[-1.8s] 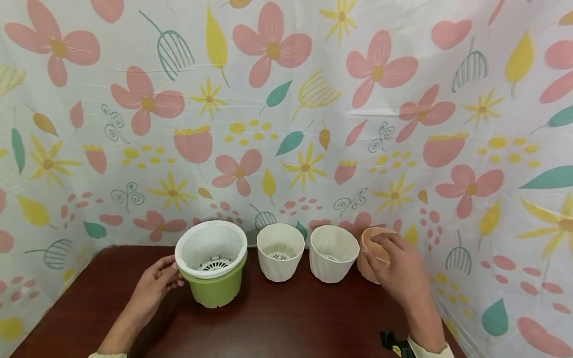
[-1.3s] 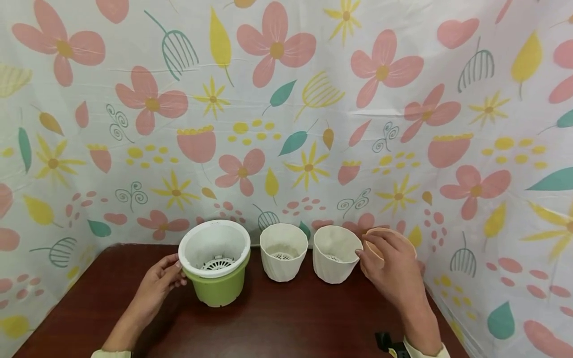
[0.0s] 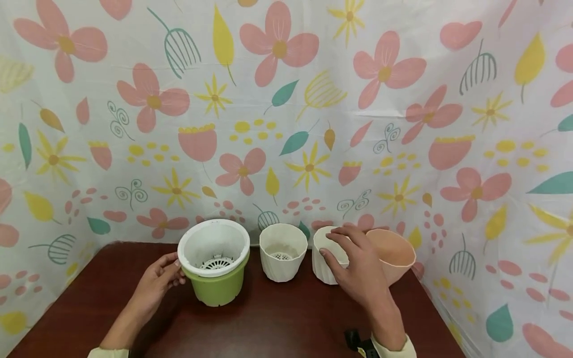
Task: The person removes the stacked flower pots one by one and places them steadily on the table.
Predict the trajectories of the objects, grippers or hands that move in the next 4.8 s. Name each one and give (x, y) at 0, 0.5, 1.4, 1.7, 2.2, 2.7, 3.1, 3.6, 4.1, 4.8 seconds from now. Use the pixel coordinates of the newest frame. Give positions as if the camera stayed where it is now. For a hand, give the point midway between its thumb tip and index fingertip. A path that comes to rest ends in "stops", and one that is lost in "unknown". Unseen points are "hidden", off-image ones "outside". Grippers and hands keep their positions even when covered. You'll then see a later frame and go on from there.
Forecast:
right hand: (333, 244) (323, 243) (299, 243) (290, 245) (277, 247) (265, 250) (256, 256) (248, 260) (242, 262) (237, 266)

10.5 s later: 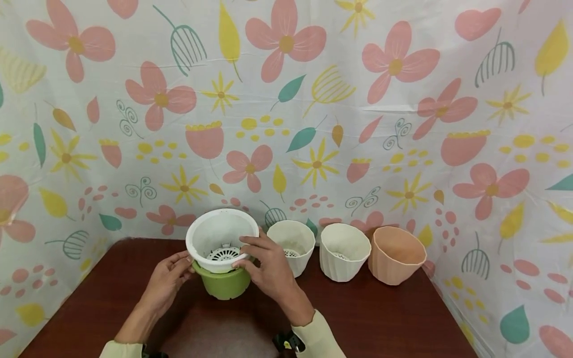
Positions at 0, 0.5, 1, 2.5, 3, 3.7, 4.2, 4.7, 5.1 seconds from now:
white round flower pot with slotted base: (223, 242) (223, 237) (226, 233) (237, 230) (244, 235) (255, 244) (264, 256) (271, 262) (274, 263)
right hand: (245, 259) (245, 256) (249, 252) (264, 255) (272, 263) (286, 274) (297, 287) (304, 293) (309, 297)

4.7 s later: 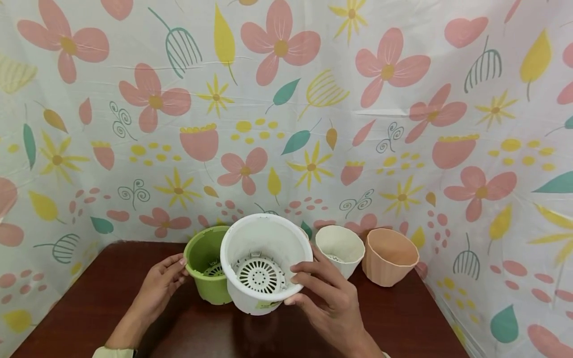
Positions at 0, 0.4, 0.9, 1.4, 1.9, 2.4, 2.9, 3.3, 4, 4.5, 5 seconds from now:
white round flower pot with slotted base: (266, 264) (268, 265) (277, 278) (282, 284) (285, 288) (284, 293) (284, 298) (281, 304) (278, 309) stops
right hand: (299, 295) (303, 299) (313, 314) (318, 319) (321, 324) (320, 326) (317, 327) (313, 332) (309, 337) stops

